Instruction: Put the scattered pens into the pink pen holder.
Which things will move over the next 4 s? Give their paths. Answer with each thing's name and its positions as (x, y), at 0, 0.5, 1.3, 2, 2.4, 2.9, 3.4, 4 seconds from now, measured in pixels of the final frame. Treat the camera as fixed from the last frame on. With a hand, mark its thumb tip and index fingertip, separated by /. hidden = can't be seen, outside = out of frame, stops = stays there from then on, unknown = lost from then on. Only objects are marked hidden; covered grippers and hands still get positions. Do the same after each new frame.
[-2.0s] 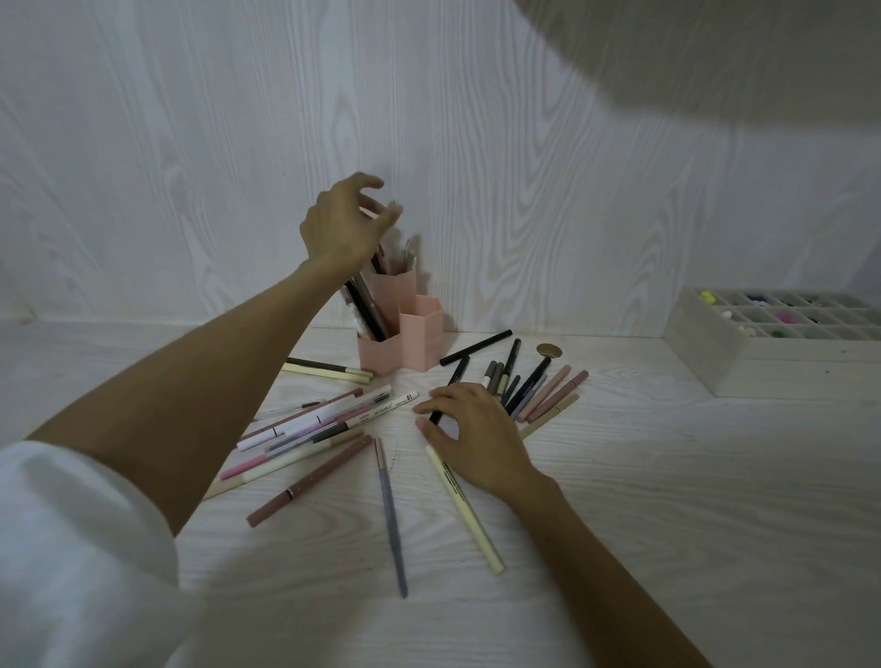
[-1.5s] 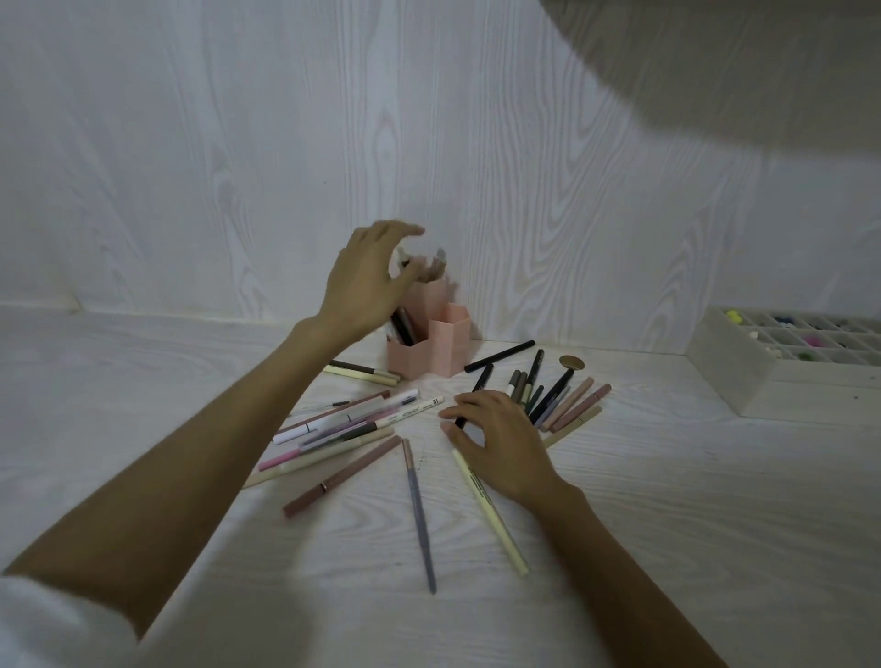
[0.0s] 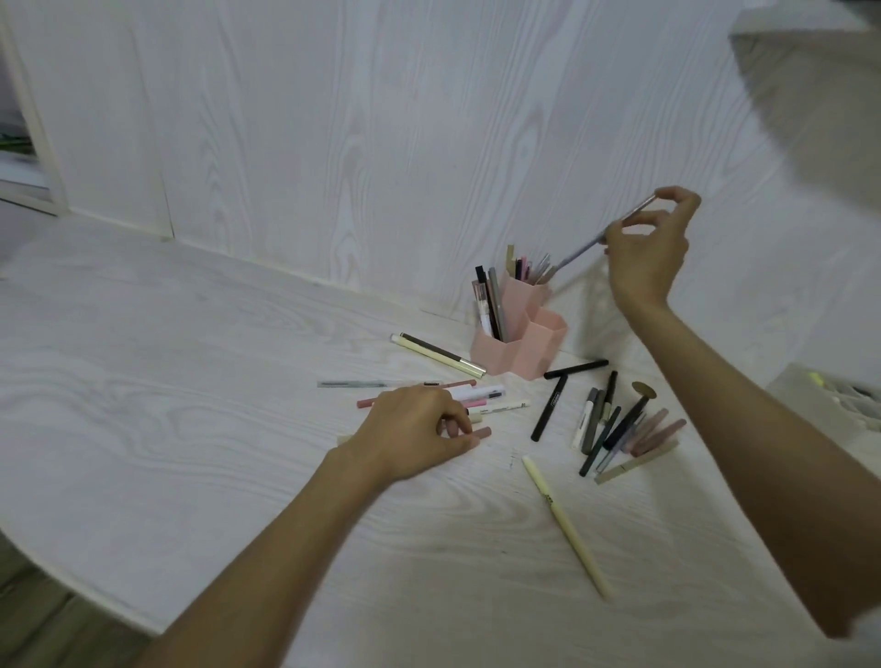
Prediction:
grey-purple pen: (596, 240) (534, 272) hidden hidden hidden hidden hidden hidden
thick dusty-pink pen: (476, 435) (477, 433) (481, 433) (562, 240) (559, 243) (527, 277) (501, 305) (487, 304)
pale yellow pen: (566, 528) (566, 528) (502, 439) (530, 432) (531, 428) (529, 429) (531, 426) (582, 340)
left hand: (486, 431)/(471, 429) (487, 428)/(471, 427) (491, 434)/(490, 429) (571, 220)/(559, 191) (568, 223)/(553, 201) (533, 297)/(524, 278) (507, 302)/(500, 257) (482, 420)/(466, 406)
right hand: (618, 226)/(656, 199) (547, 268)/(534, 266) (510, 444)/(510, 428) (533, 424)/(527, 412) (536, 422)/(528, 410) (537, 421)/(530, 410) (538, 417)/(530, 407) (601, 309)/(614, 269)

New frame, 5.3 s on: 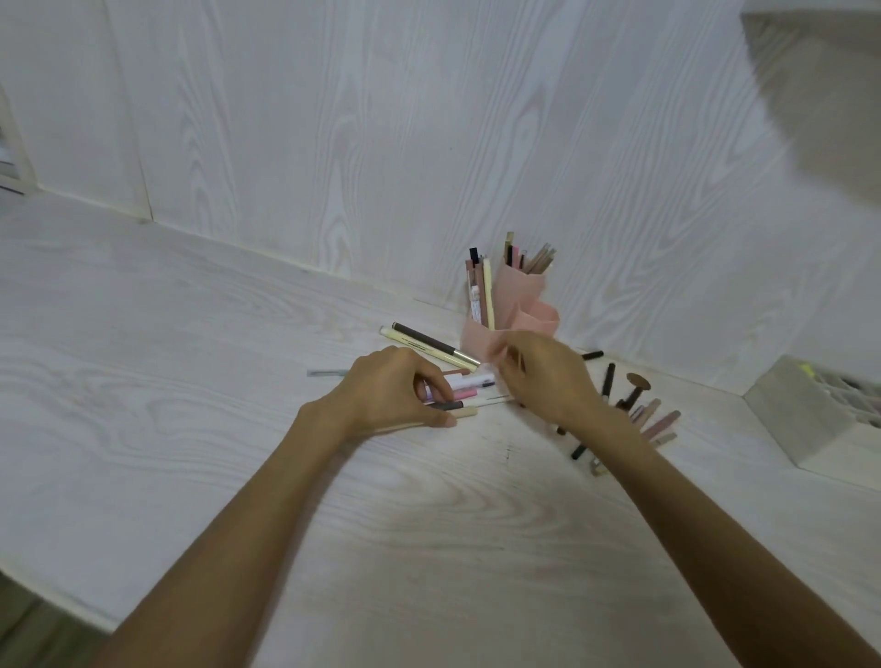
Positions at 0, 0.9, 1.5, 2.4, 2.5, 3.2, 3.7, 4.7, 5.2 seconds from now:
long beige pen: (413, 423) (488, 350) (559, 218) (534, 259) (534, 259) hidden hidden hidden hidden
white pen with grey cap: (479, 402) (502, 408) (508, 408) (497, 406) (499, 396) (573, 241) hidden hidden hidden
clear lilac pen: hidden hidden (448, 385) (448, 385) (448, 385) (448, 385) (448, 385) (486, 382) (526, 363)
left hand: (461, 423)/(455, 400) (508, 316)/(504, 311) (564, 167)/(563, 139) (424, 330)/(421, 326) (421, 336)/(410, 346) (415, 354)/(406, 360) (411, 355)/(404, 363) (489, 378)/(481, 378) (532, 364)/(533, 353)
right hand: (502, 350)/(488, 349) (507, 405)/(505, 403) (512, 402)/(507, 397) (508, 402)/(500, 396) (515, 397)/(508, 386) (600, 220)/(594, 206) (549, 281)/(539, 272) (531, 406)/(518, 385) (559, 401)/(571, 385)

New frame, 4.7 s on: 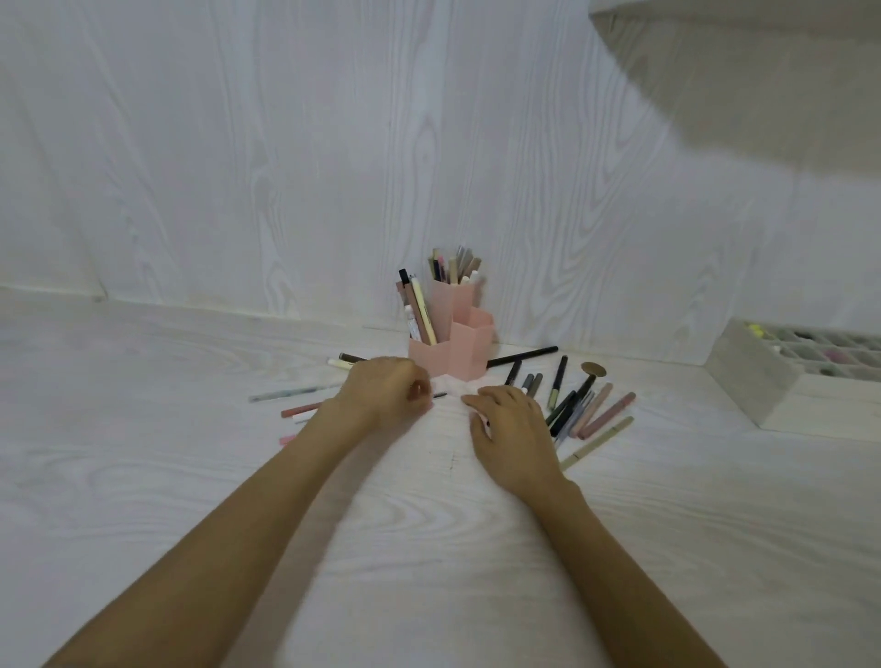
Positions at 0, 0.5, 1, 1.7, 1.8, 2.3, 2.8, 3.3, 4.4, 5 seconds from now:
clear lilac pen: (435, 395) (467, 371) (421, 202) hidden hidden hidden hidden hidden hidden hidden
bright pink pen: (358, 431) (358, 431) (358, 431) (358, 431) (358, 431) (372, 505) (431, 443) (442, 223) (448, 285) (448, 285)
black pen: (511, 377) (511, 377) (511, 377) (511, 377) (511, 377) (511, 377) (514, 396) (519, 396) (515, 397) (524, 285)
left hand: (430, 392)/(425, 393) (464, 371)/(467, 360) (414, 177)/(403, 175) (468, 251)/(436, 251) (467, 250)/(444, 228) (454, 499)/(432, 488) (437, 435)/(405, 439) (436, 179)/(431, 181) (438, 308)/(422, 266) (394, 399)/(390, 394)
right hand: (475, 412)/(463, 393) (503, 402)/(516, 384) (511, 404)/(515, 398) (510, 401)/(518, 387) (510, 402)/(520, 388) (510, 406)/(529, 413) (501, 400)/(530, 400) (505, 409)/(487, 397) (507, 414)/(484, 406) (536, 271)/(572, 231)

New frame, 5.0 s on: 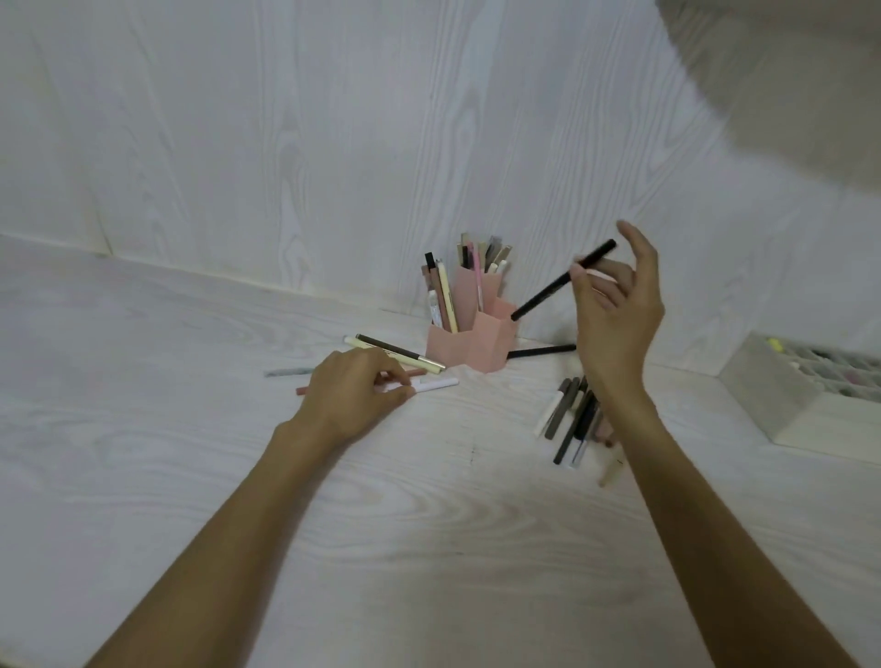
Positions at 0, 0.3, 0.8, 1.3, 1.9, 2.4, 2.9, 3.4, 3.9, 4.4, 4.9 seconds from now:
black pen: (564, 280) (499, 288) (492, 287) stops
white pen: (420, 386) (416, 383) (411, 387) (425, 349) (503, 270) (518, 301) stops
white marker with grey cap: (552, 406) (552, 406) (552, 406) (552, 406) (547, 416) (549, 399) (557, 381) (556, 281) (498, 295) (481, 294) (481, 294)
white pen: (429, 390) (429, 390) (429, 390) (429, 390) (429, 390) (429, 390) (414, 380) (388, 382) (392, 383) (394, 382) (391, 326)
dark grey-brown pen: (562, 409) (562, 409) (562, 409) (562, 409) (562, 409) (562, 409) (562, 409) (562, 409) (562, 409) (562, 409) (535, 414)
left hand: (414, 385)/(409, 380) (405, 375)/(407, 375) (416, 386)/(415, 370) (417, 356)/(421, 358) (512, 272)/(498, 266) (512, 293)/(506, 299) (406, 379)/(405, 375) (394, 379)/(399, 378) (395, 376)/(400, 372) (397, 375)/(404, 369) (398, 330)/(393, 325)
right hand: (577, 266)/(619, 228) (495, 282)/(502, 257) (519, 311)/(509, 263) (533, 396)/(535, 389) (538, 393)/(537, 384) (547, 399)/(555, 381) (553, 380)/(563, 351) (563, 269)/(606, 222) (500, 282)/(506, 257) (494, 298)/(504, 244) (516, 392)/(526, 367)

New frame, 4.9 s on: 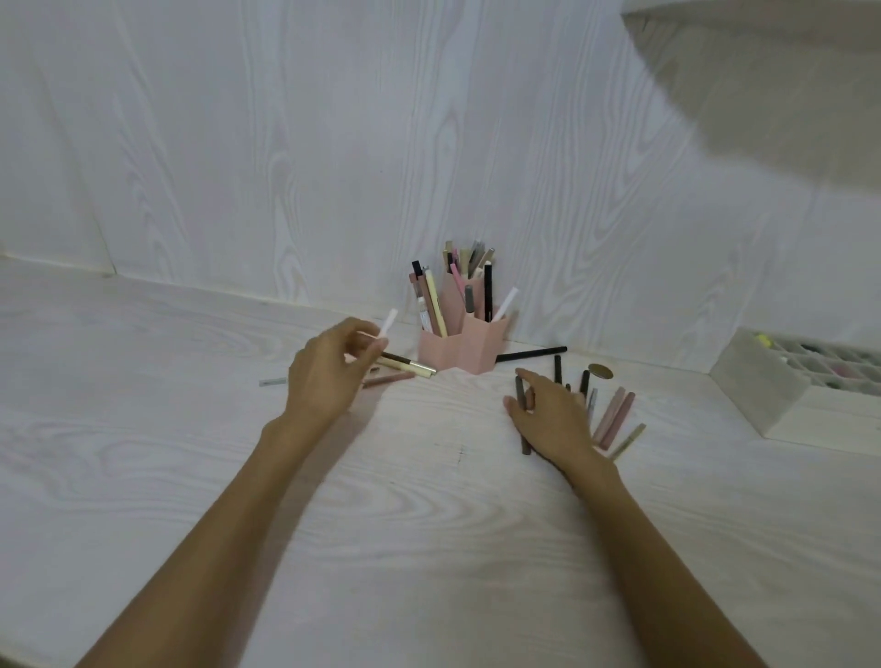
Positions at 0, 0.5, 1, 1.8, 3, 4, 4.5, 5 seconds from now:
white pen: (381, 332) (433, 295) (438, 304) stops
dark grey-brown pen: (523, 415) (536, 416) (537, 416) (523, 386) (494, 311) hidden hidden hidden
thin reddish-pink pencil: (383, 380) (383, 380) (383, 380) (383, 380) (373, 387) (427, 220) (447, 290) hidden
left hand: (387, 336)/(383, 331) (436, 282)/(418, 258) (462, 299)/(445, 308) (370, 372)/(361, 361) (329, 344)/(324, 339) (452, 209)/(426, 165) (477, 232)/(467, 245) (437, 263)/(436, 243)
right hand: (506, 394)/(516, 369) (521, 397)/(519, 369) (523, 394)/(524, 363) (528, 367)/(526, 349) (508, 320)/(518, 276) (534, 401)/(542, 384) (539, 399)/(546, 380) (535, 400)/(553, 387)

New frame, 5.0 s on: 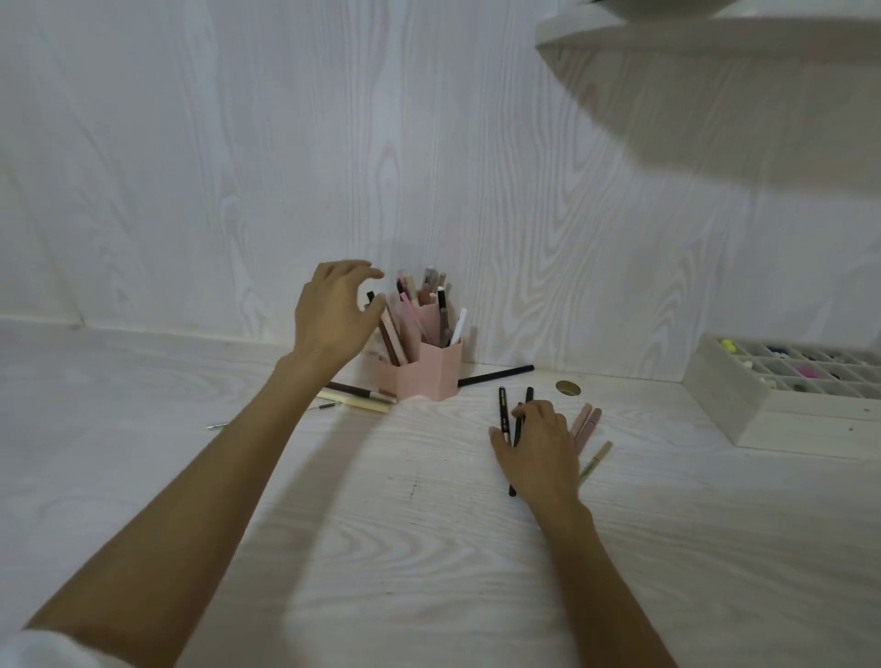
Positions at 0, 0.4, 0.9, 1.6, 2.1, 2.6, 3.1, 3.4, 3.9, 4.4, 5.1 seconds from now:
black pen with gold end: (504, 413) (465, 415) (441, 399) (417, 307) (420, 321) (422, 332) stops
clear blue-grey pen: (256, 417) (256, 417) (236, 419) (230, 417) (227, 418) (237, 411) (307, 209) (399, 237) hidden hidden hidden
black marker: (531, 407) (531, 407) (531, 407) (531, 407) hidden hidden hidden hidden hidden hidden (497, 340)
cream pen: (351, 401) (351, 401) (351, 401) (351, 401) (351, 401) (351, 401) (351, 401) (351, 401) (351, 401) (343, 426) (357, 423)
left hand: (380, 294)/(379, 274) (273, 403)/(275, 390) (277, 411)/(286, 408) (274, 408)/(285, 404) (276, 407)/(284, 400) (263, 400)/(272, 405) (323, 204)/(257, 144) (400, 228)/(388, 166) (419, 274)/(422, 269) (333, 415)/(344, 409) (337, 420)/(348, 412)
right hand: (494, 424)/(514, 409) (503, 422)/(514, 430) (491, 397)/(508, 430) (444, 279)/(452, 280) (418, 326)/(425, 295) (482, 419)/(508, 399) (479, 410)/(485, 394) (479, 408)/(484, 393) (481, 407)/(486, 394) (499, 410)/(497, 385) (497, 331)/(503, 316)

